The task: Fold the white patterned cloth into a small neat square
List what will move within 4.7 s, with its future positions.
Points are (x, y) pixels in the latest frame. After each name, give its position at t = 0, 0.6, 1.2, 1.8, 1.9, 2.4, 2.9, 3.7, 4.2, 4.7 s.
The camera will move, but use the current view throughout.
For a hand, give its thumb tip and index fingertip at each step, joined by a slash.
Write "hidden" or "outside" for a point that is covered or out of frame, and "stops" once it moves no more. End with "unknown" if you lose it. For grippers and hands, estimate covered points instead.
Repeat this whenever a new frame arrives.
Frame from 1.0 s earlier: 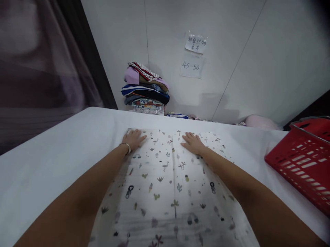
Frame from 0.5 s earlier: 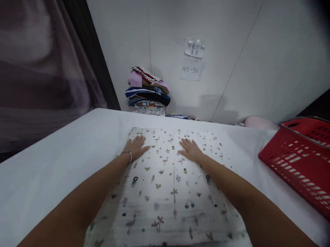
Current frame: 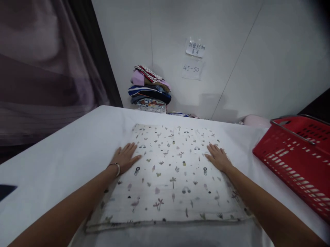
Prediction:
white patterned cloth: (174, 158) (172, 158) (173, 160) (173, 160) (173, 160) (174, 159) (169, 162) (172, 162) (174, 160) (173, 159)
left hand: (139, 157)/(136, 146) (165, 133)/(160, 126) (158, 132)/(153, 126) (147, 136)/(140, 130) (145, 137)/(139, 131) (122, 151)/(119, 149) (112, 170)/(116, 170) (119, 167)/(117, 169) (126, 152)/(124, 153) (125, 146)/(125, 147)
right hand: (207, 155)/(208, 148) (177, 135)/(179, 129) (190, 133)/(194, 128) (205, 138)/(207, 133) (207, 139)/(209, 134) (211, 162)/(210, 152) (214, 174)/(213, 163) (218, 180)/(216, 169) (219, 183)/(215, 171) (219, 184)/(217, 169)

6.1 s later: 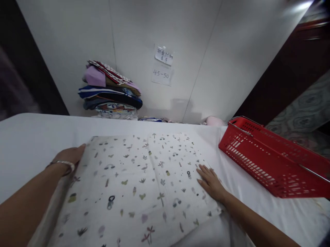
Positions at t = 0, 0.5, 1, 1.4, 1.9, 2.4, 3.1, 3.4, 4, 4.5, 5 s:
white patterned cloth: hidden (149, 175) (157, 180) (161, 186) (166, 193) (165, 190) (164, 188) (164, 190) (164, 189) (164, 188) (163, 186)
right hand: (199, 180)/(197, 170) (217, 176)/(216, 171) (225, 190)/(224, 188) (229, 193)/(227, 183) (201, 233)/(195, 228) (196, 232)/(190, 232) (195, 234)/(188, 233) (196, 227)/(189, 226) (196, 235)/(187, 233) (196, 231)/(188, 227) (197, 231)/(189, 227)

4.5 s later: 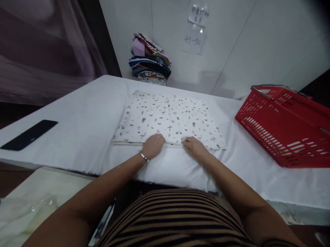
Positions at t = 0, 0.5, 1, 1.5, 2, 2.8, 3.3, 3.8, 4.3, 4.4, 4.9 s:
left hand: (164, 141)/(163, 143) (164, 144)/(162, 146) (162, 144)/(163, 146) (161, 140)/(163, 140) (162, 135)/(163, 136) (163, 144)/(164, 145) (171, 146)/(172, 147) (173, 142)/(172, 144) (174, 145)/(174, 144) (174, 144)/(174, 144) (175, 147)/(174, 145)
right hand: (184, 145)/(180, 144) (185, 147)/(181, 145) (185, 147)/(181, 144) (188, 143)/(183, 142) (188, 140)/(185, 141) (184, 146)/(183, 147) stops

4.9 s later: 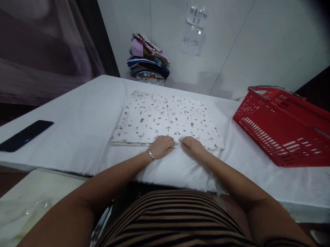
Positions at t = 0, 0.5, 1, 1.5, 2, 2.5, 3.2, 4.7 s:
left hand: (173, 147)/(173, 145) (168, 145)/(169, 143) (165, 140)/(167, 141) (166, 145)/(168, 145) (167, 145)/(168, 144) (168, 145)/(168, 144) (168, 144)/(169, 145) (171, 144)/(170, 146)

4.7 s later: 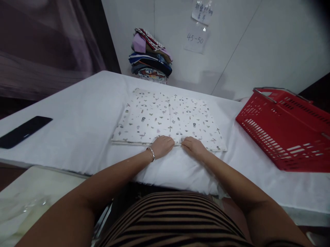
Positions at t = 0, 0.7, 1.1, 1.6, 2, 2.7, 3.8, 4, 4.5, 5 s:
left hand: (173, 145)/(171, 146) (173, 148)/(173, 147) (171, 144)/(172, 145) (174, 147)/(171, 149) (174, 146)/(172, 149) (173, 147)/(172, 147) (164, 145)/(165, 147) (163, 145)/(168, 142) (164, 146)/(165, 145) (162, 145)/(164, 145)
right hand: (182, 146)/(181, 147) (183, 149)/(180, 147) (181, 149)/(179, 145) (179, 144)/(180, 145) (179, 144)/(180, 145) (180, 145)/(179, 144) (180, 147)/(178, 146) (180, 147)/(179, 146) (175, 148)/(174, 143) (168, 147)/(167, 145)

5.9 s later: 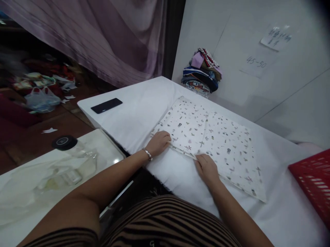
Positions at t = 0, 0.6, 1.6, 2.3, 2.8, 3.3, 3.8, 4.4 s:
left hand: (170, 142)/(171, 143) (174, 144)/(174, 145) (176, 146)/(179, 147) (179, 147)/(179, 149) (179, 149)/(181, 147) (179, 149)/(178, 150) (178, 148)/(177, 151) (178, 150)/(176, 152)

